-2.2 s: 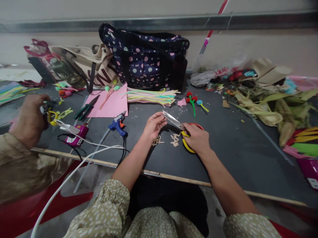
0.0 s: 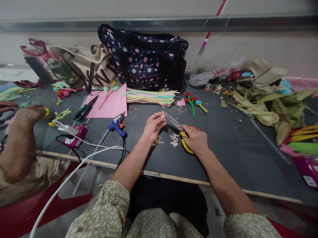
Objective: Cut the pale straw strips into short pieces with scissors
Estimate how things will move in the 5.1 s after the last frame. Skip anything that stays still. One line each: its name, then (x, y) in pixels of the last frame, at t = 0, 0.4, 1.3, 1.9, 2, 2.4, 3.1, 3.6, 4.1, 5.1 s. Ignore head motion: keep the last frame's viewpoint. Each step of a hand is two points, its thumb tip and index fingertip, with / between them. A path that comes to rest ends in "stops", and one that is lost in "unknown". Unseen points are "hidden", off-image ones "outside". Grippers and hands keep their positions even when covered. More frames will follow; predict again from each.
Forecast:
right hand: (184, 133)/(182, 129) (186, 132)/(185, 125) (186, 132)/(183, 126) (186, 132)/(183, 126) (185, 132)/(182, 126) (185, 132)/(182, 126) (185, 133)/(182, 128) (186, 132)/(185, 125) (187, 132)/(184, 126) (189, 131)/(187, 125)

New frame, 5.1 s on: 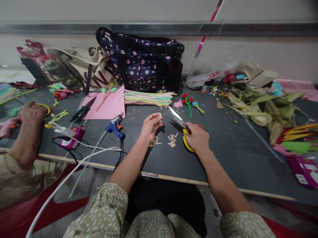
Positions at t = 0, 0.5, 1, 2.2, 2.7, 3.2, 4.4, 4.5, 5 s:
short pale straw piece: (160, 116) (163, 124) (161, 122) (160, 115) stops
left hand: (162, 117)/(160, 115) (163, 118)/(161, 116) (159, 123)/(161, 122) (162, 117)/(160, 115) stops

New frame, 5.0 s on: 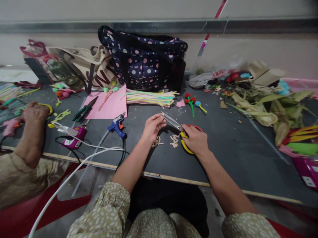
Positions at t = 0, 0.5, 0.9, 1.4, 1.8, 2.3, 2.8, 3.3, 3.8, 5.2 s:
yellow and red handled scissors: (182, 129) (182, 129) (182, 129) (182, 129) (182, 129) (187, 127) (184, 128) (184, 128) (183, 129) (188, 125)
right hand: (185, 133)/(182, 127) (185, 132)/(182, 126) (185, 133)/(182, 126) (184, 133)/(182, 126) (185, 134)/(182, 129) (188, 132)/(188, 125) (186, 133)/(183, 127) (186, 132)/(184, 126) (186, 133)/(182, 127) (190, 132)/(189, 122)

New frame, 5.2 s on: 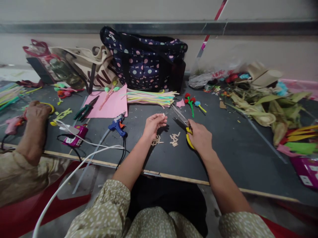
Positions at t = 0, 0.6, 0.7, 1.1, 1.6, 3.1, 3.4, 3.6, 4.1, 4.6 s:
yellow and red handled scissors: (187, 125) (191, 124) (191, 124) (192, 123) (191, 123) (181, 129) stops
short pale straw piece: (163, 115) (165, 126) (165, 129) (161, 137) hidden hidden hidden hidden hidden hidden
short pale straw piece: hidden hidden hidden hidden (173, 137) (162, 113) stops
left hand: (165, 117)/(164, 116) (165, 128)/(166, 127) (164, 131)/(165, 131) (162, 135)/(164, 135) (170, 137)/(174, 137) (164, 115)/(161, 114) stops
right hand: (189, 132)/(189, 122) (191, 130)/(190, 124) (191, 130)/(191, 124) (192, 129)/(191, 122) (192, 129)/(190, 123) (185, 133)/(181, 127) stops

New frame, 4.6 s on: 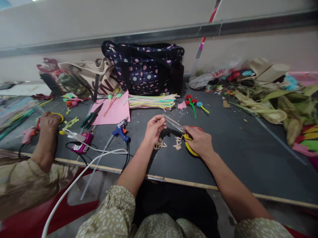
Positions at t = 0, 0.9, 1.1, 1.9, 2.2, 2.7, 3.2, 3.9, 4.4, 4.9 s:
left hand: (166, 120)/(162, 118) (167, 120)/(163, 118) (166, 120)/(163, 119) (167, 120)/(165, 118) (166, 119)/(165, 117) (165, 119)/(163, 119) (162, 118)/(161, 118) (164, 118)/(162, 118) (165, 119)/(162, 116) (164, 118)/(159, 112)
right hand: (188, 134)/(184, 129) (188, 135)/(183, 130) (187, 135)/(183, 131) (190, 135)/(188, 132) (190, 135)/(190, 128) (192, 133)/(189, 127) (193, 132)/(191, 126) (191, 133)/(188, 127) stops

